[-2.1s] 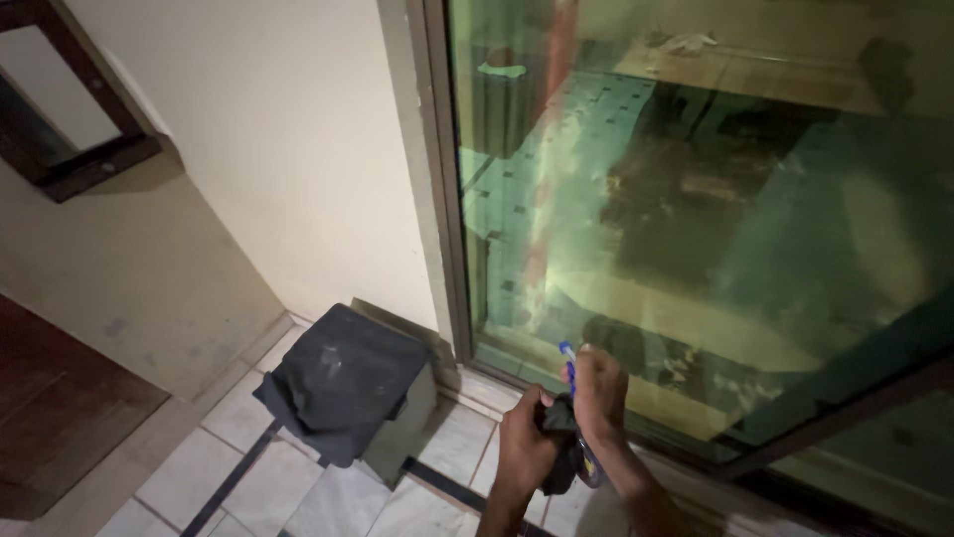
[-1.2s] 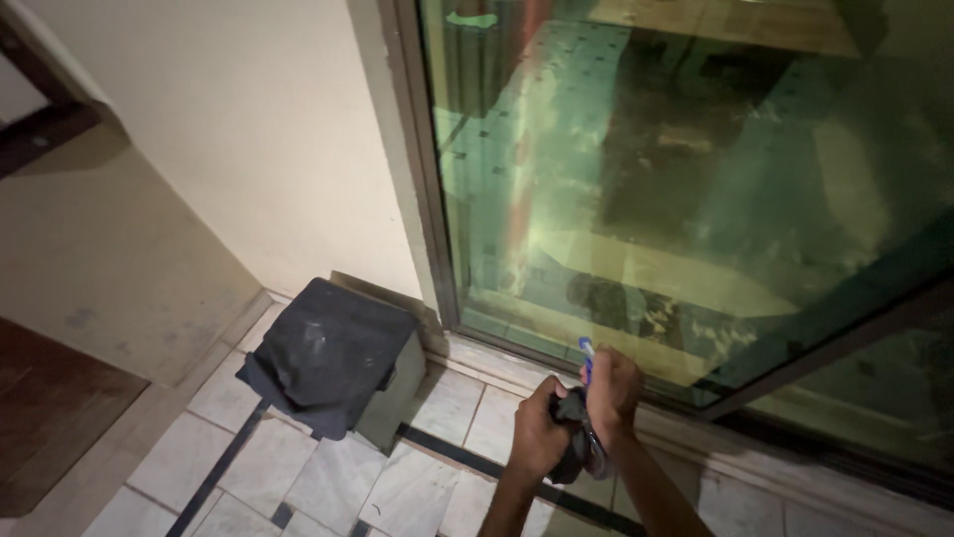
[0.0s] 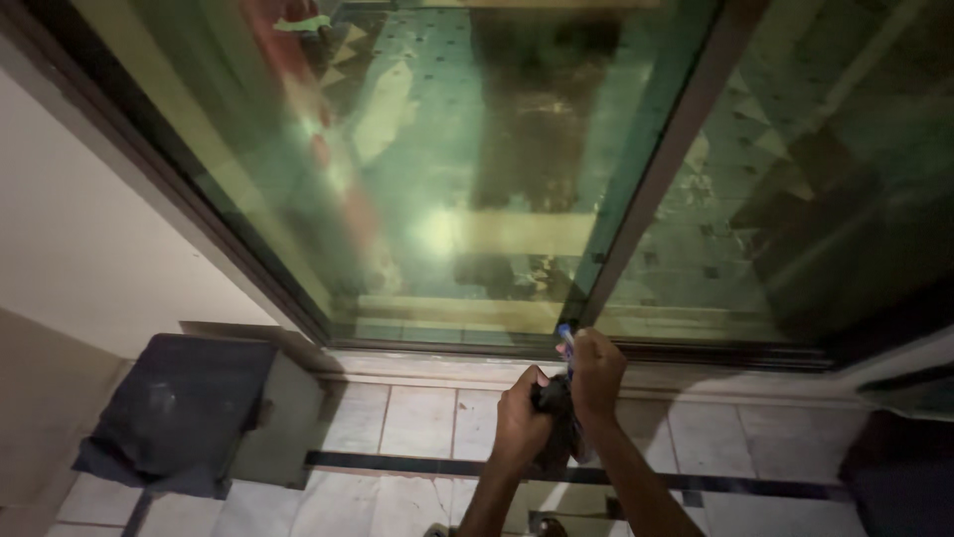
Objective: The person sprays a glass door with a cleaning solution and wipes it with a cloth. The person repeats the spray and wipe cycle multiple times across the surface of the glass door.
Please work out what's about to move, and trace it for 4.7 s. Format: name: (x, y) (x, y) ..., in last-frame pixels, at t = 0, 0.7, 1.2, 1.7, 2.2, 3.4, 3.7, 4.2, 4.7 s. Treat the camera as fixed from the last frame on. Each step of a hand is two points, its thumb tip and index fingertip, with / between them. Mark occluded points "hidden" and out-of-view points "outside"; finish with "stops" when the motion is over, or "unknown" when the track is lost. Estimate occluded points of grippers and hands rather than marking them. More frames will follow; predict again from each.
spray bottle with blue nozzle: (577, 397) (656, 424) (648, 434) (620, 434) (579, 416) (469, 405) (442, 409) (421, 416) (423, 416)
dark grey wiping cloth: (555, 418) (634, 443) (635, 451) (604, 447) (563, 426) (453, 420) (426, 429) (409, 439) (407, 436)
left hand: (548, 401)/(544, 386) (627, 425)/(623, 408) (624, 437)/(617, 419) (598, 429)/(592, 415) (561, 413)/(551, 400) (450, 411)/(443, 398) (422, 415)/(414, 398) (410, 424)/(396, 414) (413, 420)/(396, 414)
right hand: (585, 335)/(568, 349) (656, 358)/(647, 380) (646, 362)/(632, 388) (616, 360)/(605, 384) (576, 353)/(567, 375) (460, 341)/(454, 367) (431, 350)/(428, 379) (405, 352)/(402, 382) (410, 345)/(408, 388)

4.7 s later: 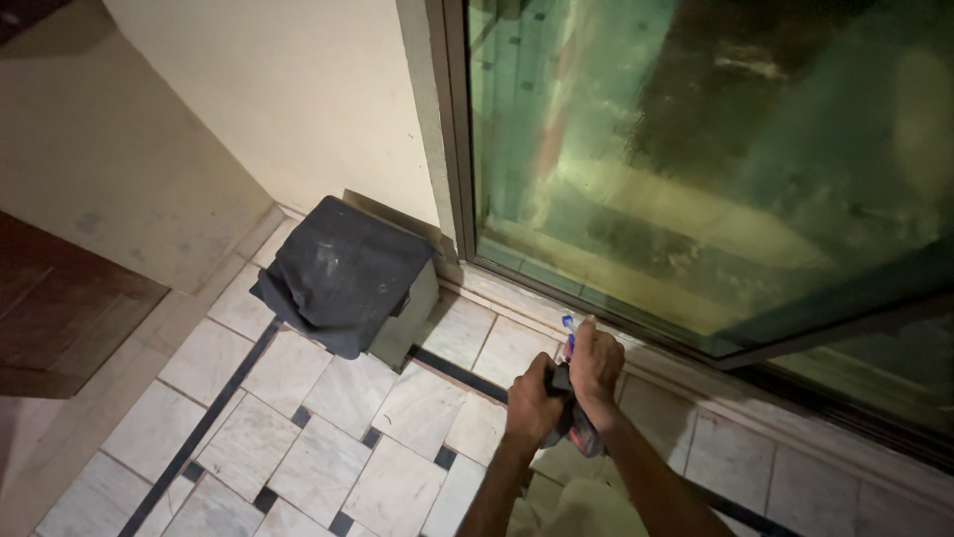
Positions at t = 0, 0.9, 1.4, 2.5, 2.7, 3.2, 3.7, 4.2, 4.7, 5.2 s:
spray bottle with blue nozzle: (578, 388) (589, 390) (605, 389) (605, 379) (593, 375) (533, 349) (448, 315) (343, 260) (319, 273) (298, 275)
dark grey wiping cloth: (558, 400) (570, 404) (586, 403) (586, 396) (573, 392) (513, 361) (428, 323) (323, 305) (256, 305) (213, 295)
left hand: (567, 387)/(552, 374) (572, 392)/(560, 376) (580, 389)/(574, 374) (582, 382)/(576, 369) (573, 379)/(565, 366) (509, 352)/(505, 338) (424, 321)/(422, 301) (316, 291)/(302, 286) (246, 296)/(222, 301) (194, 288)/(177, 293)
right hand: (590, 314)/(568, 352) (595, 318)/(576, 349) (598, 319)/(593, 343) (606, 310)/(591, 341) (599, 308)/(581, 340) (546, 290)/(538, 311) (464, 253)/(452, 283) (350, 208)/(345, 236) (313, 240)/(320, 253) (281, 264)/(306, 268)

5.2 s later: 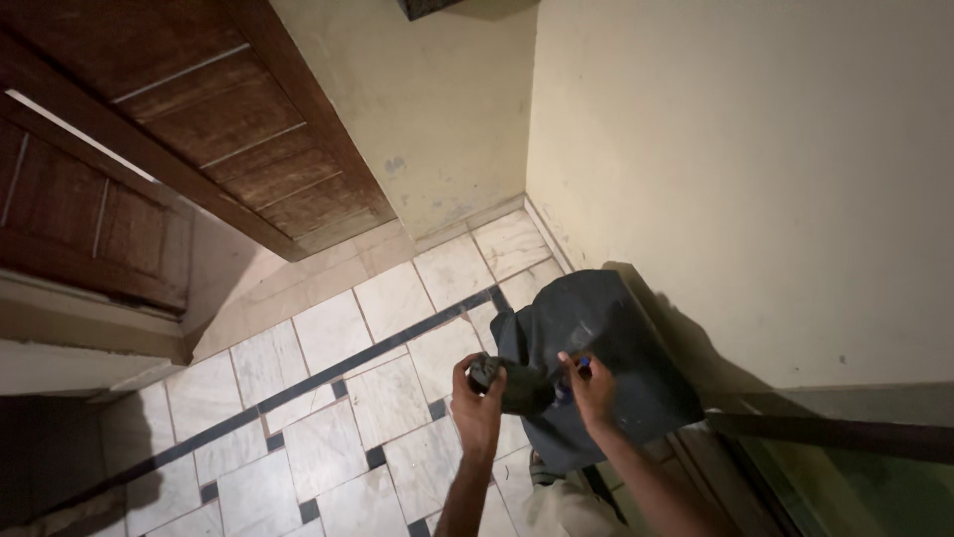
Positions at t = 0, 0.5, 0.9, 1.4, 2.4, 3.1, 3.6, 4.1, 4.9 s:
spray bottle with blue nozzle: (569, 379) (557, 355) hidden hidden hidden hidden hidden hidden hidden
dark grey wiping cloth: (511, 386) (469, 338) (535, 354) outside hidden hidden hidden hidden hidden
left hand: (501, 370)/(480, 356) (459, 324)/(442, 305) (522, 302)/(520, 287) (897, 488)/(895, 473) unknown
right hand: (561, 357)/(575, 369) (561, 334)/(579, 323) (579, 331)/(560, 322) outside/(787, 515) unknown

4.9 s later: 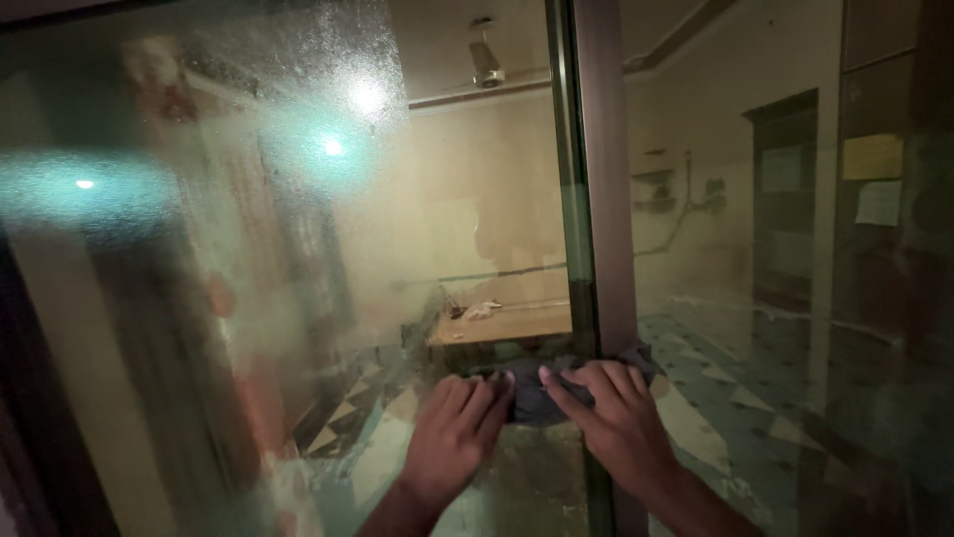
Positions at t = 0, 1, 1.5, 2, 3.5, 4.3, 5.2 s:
dark grey wiping cloth: (537, 391) (415, 16) outside (424, 67) (582, 282) outside (348, 50)
left hand: (495, 413)/(506, 371) (357, 27)/(375, 14) (322, 5)/outside (347, 103)/(376, 85) (533, 314)/(541, 273) outside/(536, 532) (283, 66)/(298, 46)
right hand: (582, 402)/(541, 365) (492, 29)/outside outside (514, 72)/(491, 62) (647, 282)/(607, 271) outside/(601, 524) (447, 75)/(390, 38)

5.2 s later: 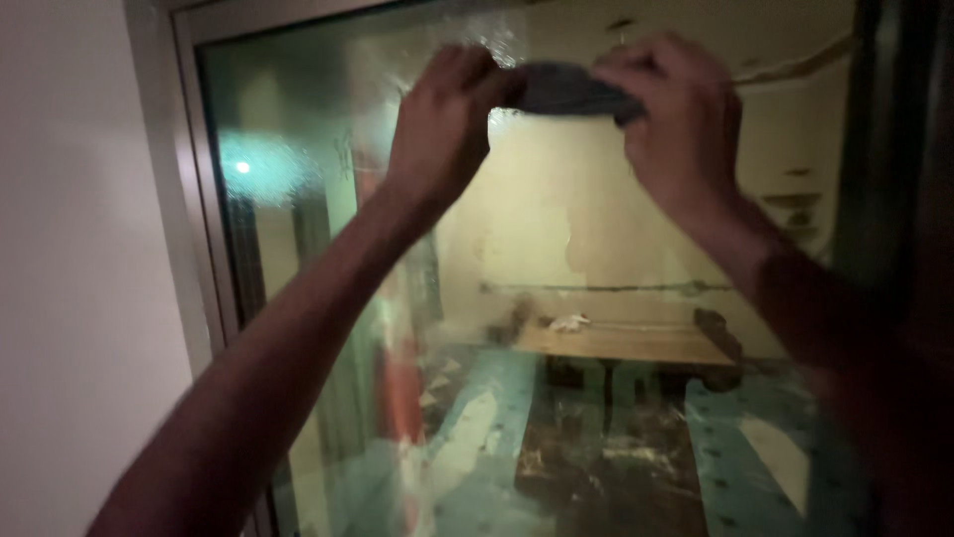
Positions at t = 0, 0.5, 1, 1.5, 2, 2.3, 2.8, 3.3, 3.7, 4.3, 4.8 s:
dark grey wiping cloth: (559, 90) outside (535, 24) (509, 181) (495, 456) (497, 523) (470, 391) (392, 43) outside (397, 6) (403, 227)
left hand: (495, 102)/(513, 85) outside (484, 34)/(500, 10) (455, 199)/(493, 165) (447, 473)/(477, 433) outside/(481, 503) (428, 400)/(455, 371) (344, 51)/(377, 41) (348, 3)/outside (336, 30)/outside (361, 246)/(379, 217)
right hand: (649, 116)/(605, 82) outside unknown

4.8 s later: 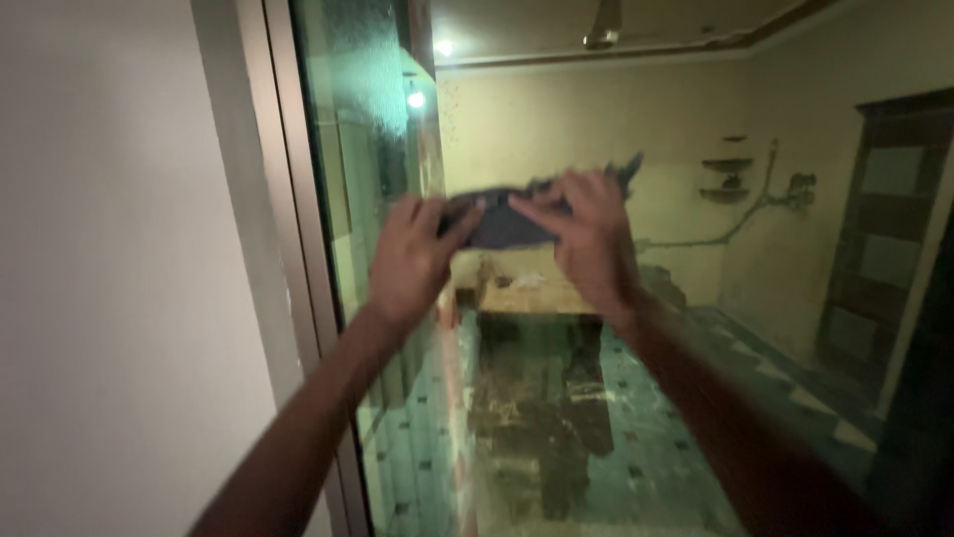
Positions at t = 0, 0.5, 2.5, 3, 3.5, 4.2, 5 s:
dark grey wiping cloth: (507, 218) (514, 485) (449, 36) (455, 328) outside (498, 260) outside
left hand: (450, 239)/(480, 207) (468, 503)/(491, 468) unknown
right hand: (555, 218)/(517, 207) (546, 494)/(524, 462) (437, 67)/(448, 67) (473, 327)/(465, 311) outside (551, 268)/(525, 248) outside

